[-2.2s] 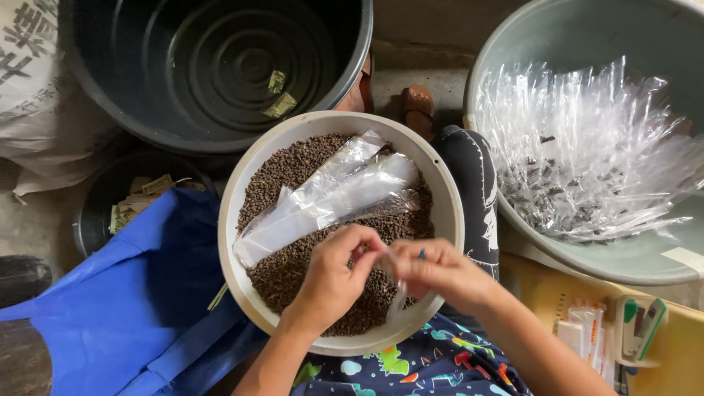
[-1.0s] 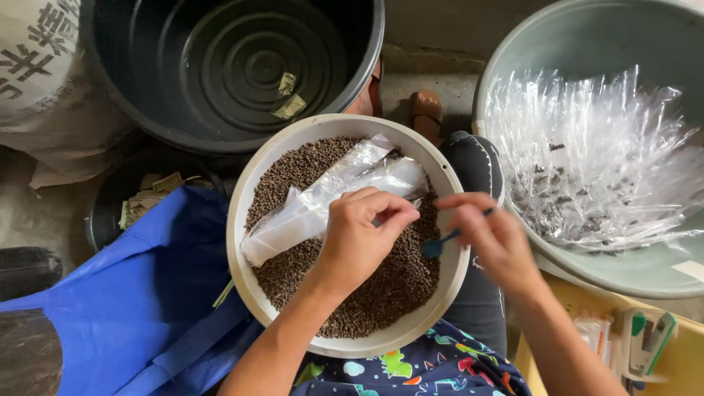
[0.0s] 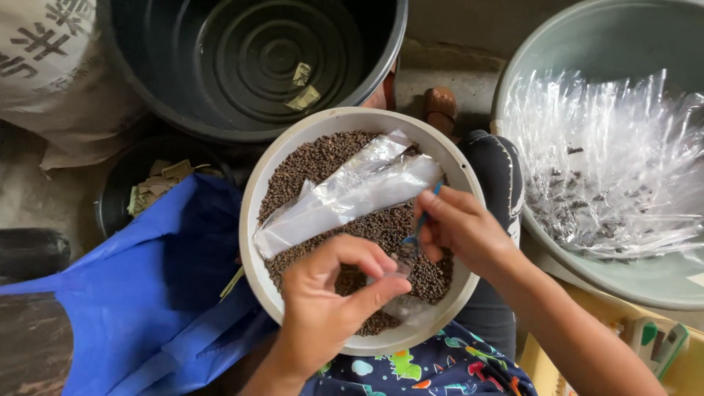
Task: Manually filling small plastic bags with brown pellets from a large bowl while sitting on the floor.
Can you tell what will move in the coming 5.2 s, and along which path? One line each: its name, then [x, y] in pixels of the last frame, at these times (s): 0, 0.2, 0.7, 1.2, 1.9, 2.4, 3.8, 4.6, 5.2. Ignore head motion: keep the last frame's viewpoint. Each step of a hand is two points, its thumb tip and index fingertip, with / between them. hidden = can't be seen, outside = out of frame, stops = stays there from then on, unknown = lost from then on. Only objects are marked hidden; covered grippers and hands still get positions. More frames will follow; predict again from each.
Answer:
small blue scoop: [422, 218] [450, 230] [444, 261] [438, 294] [468, 232] hidden hidden hidden hidden
small clear plastic bag: [403, 284] [419, 296] [402, 245] [397, 259] [423, 236] [399, 225] hidden hidden hidden
small clear plastic bag: hidden hidden hidden hidden hidden hidden [354, 274] [381, 255] [423, 242]
left hand: [404, 290]/[381, 278] [437, 290]/[416, 261] [442, 255]/[418, 238] [380, 192]/[394, 186] [425, 266]/[425, 251] [381, 197]/[385, 201] [382, 341]/[306, 296] [421, 261]/[384, 243] [391, 220]/[396, 217]
right hand: [428, 195]/[420, 216] [457, 204]/[446, 225] [412, 261]/[405, 250] [412, 287]/[399, 277] [442, 241]/[432, 235] [423, 265]/[420, 267] [389, 246]/[385, 250] [429, 254]/[417, 240] [470, 268]/[457, 272]

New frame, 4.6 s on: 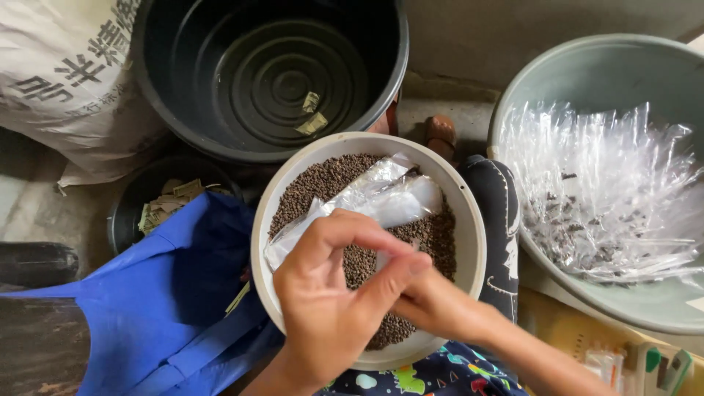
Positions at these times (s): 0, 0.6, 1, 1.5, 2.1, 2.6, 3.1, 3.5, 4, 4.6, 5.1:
small blue scoop: hidden hidden hidden [456, 276] [504, 269] [591, 208] [397, 230] [420, 224] hidden hidden [441, 228]
small clear plastic bag: [385, 262] [424, 255] [444, 215] [409, 283] [441, 216] hidden hidden hidden hidden hidden hidden
small clear plastic bag: hidden hidden hidden hidden hidden [431, 214] [396, 291] [389, 267] [403, 240] [427, 231] [415, 246]
left hand: [422, 268]/[389, 250] [393, 234]/[398, 231] [419, 273]/[434, 271] [408, 262]/[407, 254] [390, 155]/[398, 161] [437, 220]/[444, 215] [415, 322]/[379, 305] [399, 301]/[370, 285] [424, 251]/[401, 224] [382, 212]/[390, 215] [401, 251]/[415, 244]
right hand: [430, 267]/[418, 253] [468, 281]/[456, 284] [440, 239]/[428, 240] [438, 289]/[433, 309] [478, 258]/[475, 256] [580, 201]/[560, 201] [384, 246]/[376, 245] [417, 219]/[412, 234] [433, 245]/[419, 233] [474, 247]/[471, 249] [418, 224]/[434, 220]

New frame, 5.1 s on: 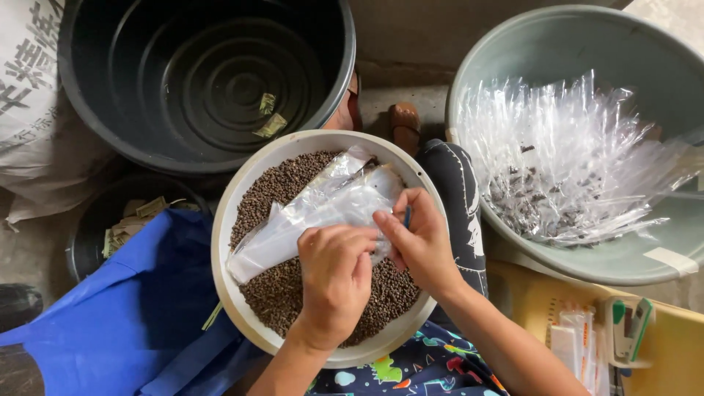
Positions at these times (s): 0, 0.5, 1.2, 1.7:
small blue scoop: [406, 218] [412, 235] [493, 209] [536, 196]
left hand: [366, 246]/[376, 238] [371, 238]/[363, 233] [389, 257]/[384, 256] [388, 190]/[401, 194]
right hand: [383, 217]/[398, 211] [390, 238]/[379, 236] [388, 248]/[388, 214] [519, 191]/[522, 192]

